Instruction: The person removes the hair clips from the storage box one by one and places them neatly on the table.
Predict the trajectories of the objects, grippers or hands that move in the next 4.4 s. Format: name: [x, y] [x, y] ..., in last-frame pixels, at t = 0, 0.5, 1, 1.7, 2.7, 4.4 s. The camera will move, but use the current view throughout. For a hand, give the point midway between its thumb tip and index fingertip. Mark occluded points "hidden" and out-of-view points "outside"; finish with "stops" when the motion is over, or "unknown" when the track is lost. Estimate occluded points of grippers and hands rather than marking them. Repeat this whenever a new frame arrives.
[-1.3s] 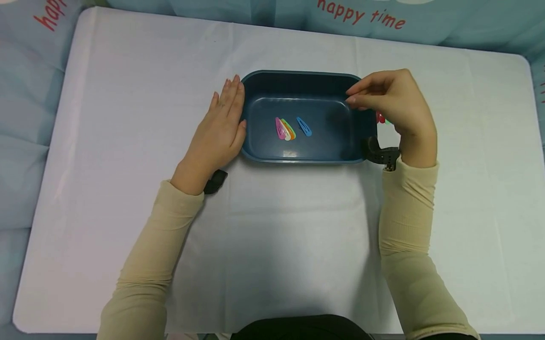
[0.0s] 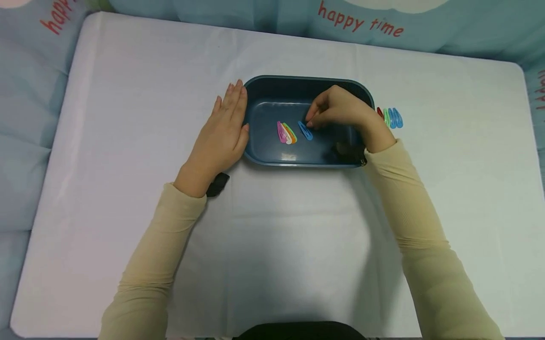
blue hair clip: [306, 131] [306, 131] [307, 133] [306, 128] [308, 123] [349, 97]
right hand: [305, 119] [303, 125] [304, 129] [305, 123] [308, 120] [350, 95]

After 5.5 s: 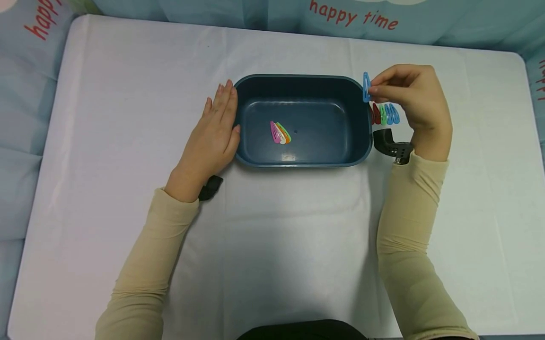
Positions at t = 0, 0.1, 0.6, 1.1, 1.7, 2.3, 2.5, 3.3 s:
blue hair clip: [366, 88] [367, 88] [368, 91] [373, 93] [385, 95] [398, 102] [401, 104] hidden
right hand: [368, 85] [370, 86] [371, 88] [376, 90] [389, 93] [399, 100] [402, 103] unknown

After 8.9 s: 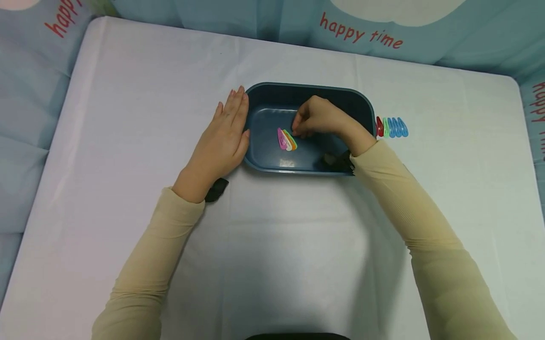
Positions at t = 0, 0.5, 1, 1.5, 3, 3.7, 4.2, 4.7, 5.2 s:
green hair clip: [289, 139] [287, 139] [288, 139] [288, 138] [306, 126] [345, 126] [368, 122] [396, 117] [417, 117]
right hand: [288, 131] [281, 135] [280, 136] [280, 136] [301, 121] [342, 121] [367, 119] [396, 112] [416, 112]

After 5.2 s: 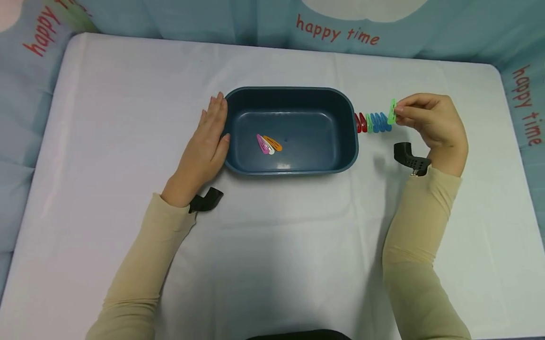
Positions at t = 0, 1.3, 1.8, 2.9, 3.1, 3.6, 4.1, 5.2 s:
green hair clip: [393, 111] [392, 118] [393, 120] stops
right hand: [393, 107] [390, 111] [389, 113] [381, 102] [354, 104] [292, 128] [269, 130] [265, 137]

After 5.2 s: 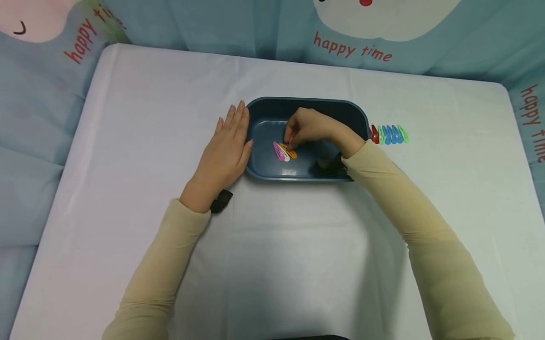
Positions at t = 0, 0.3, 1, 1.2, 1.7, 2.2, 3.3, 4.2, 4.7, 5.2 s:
orange hair clip: [289, 151] [289, 151] [299, 140] [305, 138] [320, 135] [340, 133] [385, 127] [411, 127] [415, 131] [412, 134]
right hand: [282, 145] [282, 149] [294, 139] [301, 136] [318, 133] [338, 134] [386, 128] [411, 125] [414, 132] [411, 133]

